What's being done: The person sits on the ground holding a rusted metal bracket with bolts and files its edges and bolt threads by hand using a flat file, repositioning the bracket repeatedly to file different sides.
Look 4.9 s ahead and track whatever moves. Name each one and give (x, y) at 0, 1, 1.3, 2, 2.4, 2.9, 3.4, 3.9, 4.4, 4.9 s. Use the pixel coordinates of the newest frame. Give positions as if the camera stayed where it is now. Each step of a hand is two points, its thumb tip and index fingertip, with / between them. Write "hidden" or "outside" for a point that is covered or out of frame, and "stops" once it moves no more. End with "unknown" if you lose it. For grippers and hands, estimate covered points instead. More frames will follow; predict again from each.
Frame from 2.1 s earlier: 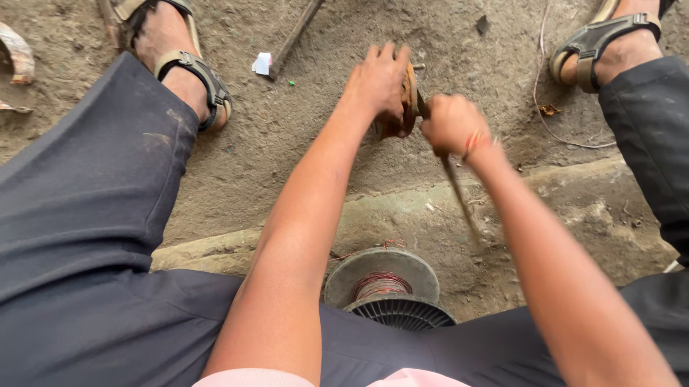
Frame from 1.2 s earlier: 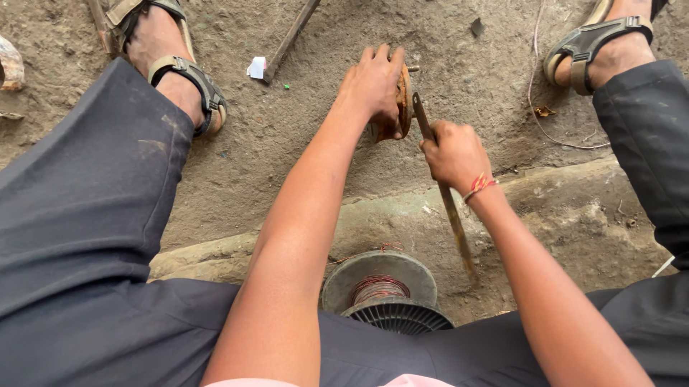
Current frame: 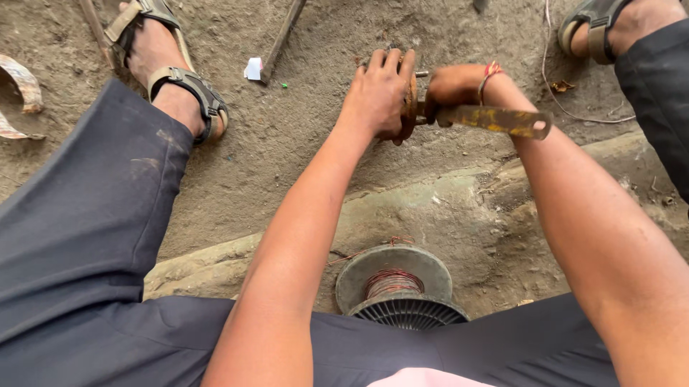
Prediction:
flat rusty hacksaw blade: (482, 118) (448, 212) (475, 206) (474, 141) (433, 188) (462, 193) (464, 125) (433, 194) (467, 195) (462, 131)
left hand: (387, 103)/(407, 51) (397, 130)/(407, 62) (393, 123)/(403, 54) (394, 100)/(405, 52) (399, 125)/(401, 53) (399, 123)/(397, 50) (406, 128)/(401, 59) (404, 129)/(400, 50) (395, 118)/(395, 46) (407, 136)/(405, 62)
right hand: (414, 120)/(420, 127) (434, 164)/(438, 171) (449, 153)/(455, 162) (429, 134)/(441, 137) (426, 164)/(437, 162) (438, 144)/(446, 145) (410, 141)/(428, 137) (427, 171)/(436, 170) (444, 143)/(447, 154) (418, 135)/(417, 135)

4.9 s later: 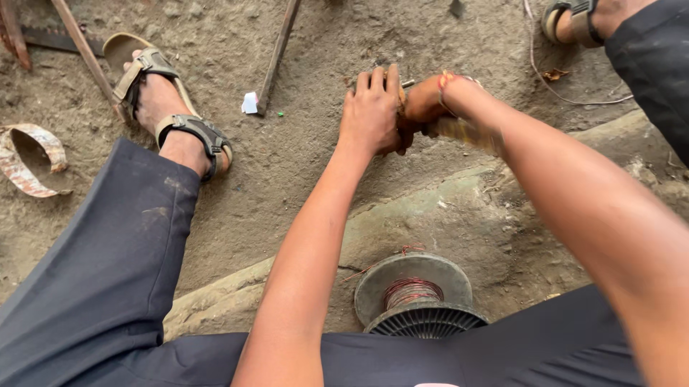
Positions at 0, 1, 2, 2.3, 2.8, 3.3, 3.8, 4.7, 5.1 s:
rusty metal bracket with bolts: (395, 114) (395, 114) (393, 104) (395, 108) (405, 117) (407, 117) (401, 111) (405, 113) (387, 84)
flat rusty hacksaw blade: (452, 128) (484, 155) (449, 236) (490, 209) (483, 140) (459, 190) (486, 228) (470, 200) (479, 199)
left hand: (401, 138)/(388, 68) (388, 123)/(387, 63) (398, 121)/(385, 48) (393, 120)/(387, 56) (394, 119)/(394, 62) (403, 123)/(396, 66) (398, 131)/(391, 61) (398, 126)/(395, 62) (395, 97)/(384, 38)
right hand: (409, 137)/(409, 137) (424, 127)/(441, 132) (431, 195)/(436, 196) (447, 153)/(459, 156) (429, 129)/(446, 138) (432, 149)/(445, 151) (458, 176)/(464, 179) (441, 158)/(450, 158) (449, 152)/(459, 156)

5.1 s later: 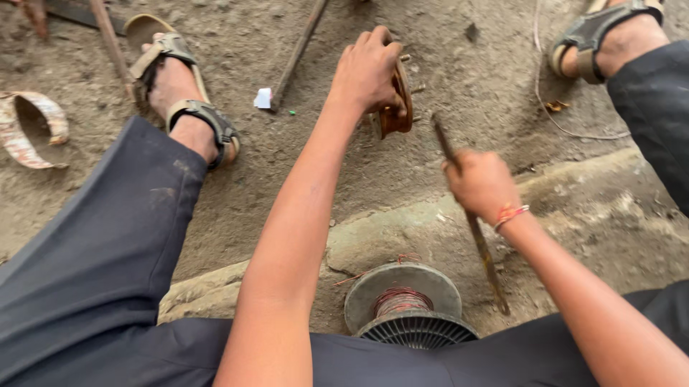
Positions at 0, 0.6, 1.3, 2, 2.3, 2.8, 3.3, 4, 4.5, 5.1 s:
rusty metal bracket with bolts: (393, 95) (393, 77) (391, 76) (391, 74) (393, 75) (390, 62) stops
flat rusty hacksaw blade: (470, 214) (439, 128) (430, 121) (426, 122) (444, 105) (440, 132) (438, 112) (446, 88) (447, 102) (440, 116)
left hand: (400, 108)/(395, 51) (405, 108)/(379, 23) (405, 93)/(375, 22) (390, 77)/(376, 18) (397, 95)/(378, 26) (402, 93)/(369, 10) (409, 102)/(371, 14) (402, 103)/(374, 16) (398, 84)/(371, 10) (407, 103)/(373, 15)
right hand: (446, 166)/(455, 171) (420, 91)/(432, 93) (413, 84)/(424, 91) (410, 80)/(423, 89) (404, 57)/(420, 59) (425, 97)/(431, 99) (415, 66)/(427, 74) (402, 41)/(415, 44) (420, 59)/(433, 65) (420, 71)/(429, 82)

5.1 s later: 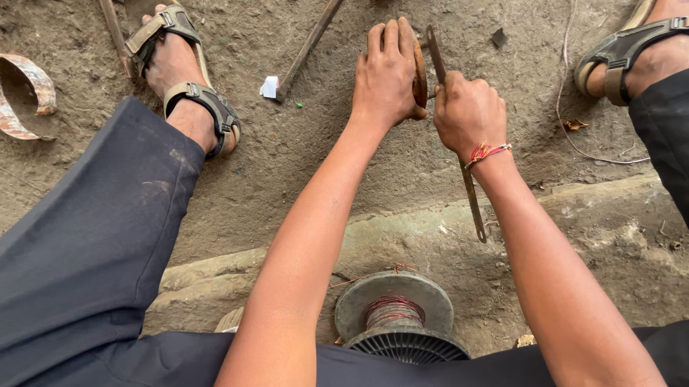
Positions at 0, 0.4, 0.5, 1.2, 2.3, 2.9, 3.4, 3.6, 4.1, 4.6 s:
rusty metal bracket with bolts: (410, 73) (410, 73) (410, 74) (410, 70) (409, 58) (409, 57) (409, 65) (410, 78) (407, 60) (408, 55)
flat rusty hacksaw blade: (456, 133) (450, 130) (450, 123) (469, 94) (457, 114) (454, 110) (470, 87) (474, 70) (463, 153) (632, 158)
left hand: (423, 114)/(398, 18) (419, 103)/(397, 16) (417, 95)/(397, 13) (417, 95)/(396, 14) (407, 66)/outside (414, 77)/(394, 1) (423, 104)/(397, 9) (419, 112)/(401, 22) (422, 101)/(397, 7) (401, 69)/(404, 7)
right hand: (441, 84)/(450, 96) (436, 82)/(447, 93) (439, 70)/(448, 85) (438, 50)/(447, 55) (439, 66)/(451, 81) (440, 62)/(450, 76) (436, 50)/(445, 49) (445, 50)/(440, 46) (448, 103)/(454, 108) (600, 140)/(627, 153)

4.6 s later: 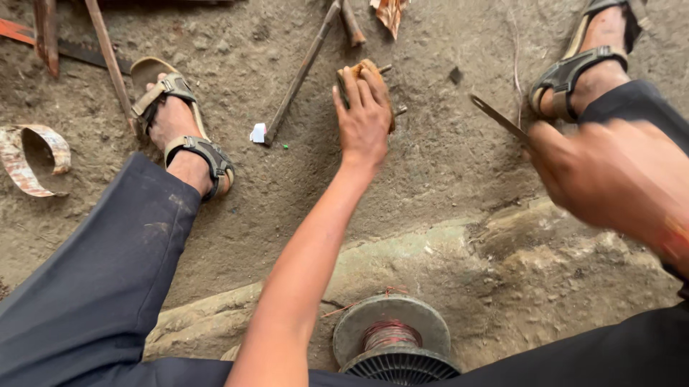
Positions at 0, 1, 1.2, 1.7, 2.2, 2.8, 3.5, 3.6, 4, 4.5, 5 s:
rusty metal bracket with bolts: (375, 99) (360, 129) (361, 127) stops
flat rusty hacksaw blade: (565, 170) (471, 201) (430, 190) (401, 180) (398, 180) (396, 180) (391, 181) (392, 180) (394, 192) (398, 182) (395, 183)
left hand: (371, 110)/(364, 62) (370, 165)/(355, 89) stops
right hand: (536, 157)/(562, 166) (457, 177)/(466, 173) (414, 160)/(422, 156) (395, 153)/(396, 150) (391, 153)/(393, 149) (391, 156)/(395, 148) (379, 156)/(389, 162) (379, 154)/(389, 154) (386, 158)/(390, 155) (391, 154)/(396, 145) (385, 150)/(392, 152)

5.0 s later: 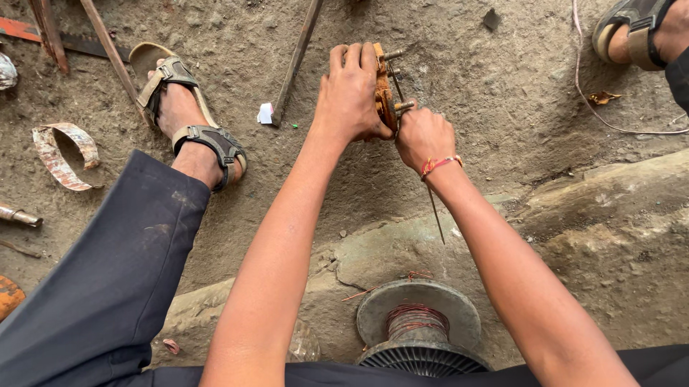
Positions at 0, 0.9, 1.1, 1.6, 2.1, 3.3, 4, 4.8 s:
rusty metal bracket with bolts: (378, 91) (377, 91) (377, 91) (377, 91) (377, 93) (382, 110) (381, 94) (375, 71)
flat rusty hacksaw blade: (418, 156) (419, 168) (420, 165) (418, 155) (417, 152) (442, 156) (497, 140) (493, 176)
left hand: (387, 134)/(367, 50) (385, 131)/(366, 47) (387, 133)/(366, 45) (387, 133)/(367, 47) (386, 137)/(365, 48) (390, 125)/(371, 70) (389, 126)/(371, 42) (374, 107)/(367, 37)
right hand: (405, 118)/(414, 119) (410, 125)/(414, 125) (411, 128)/(417, 122) (410, 119)/(417, 119) (401, 123)/(413, 114) (414, 114)/(420, 112) (472, 123)/(494, 95) (468, 159)/(492, 135)

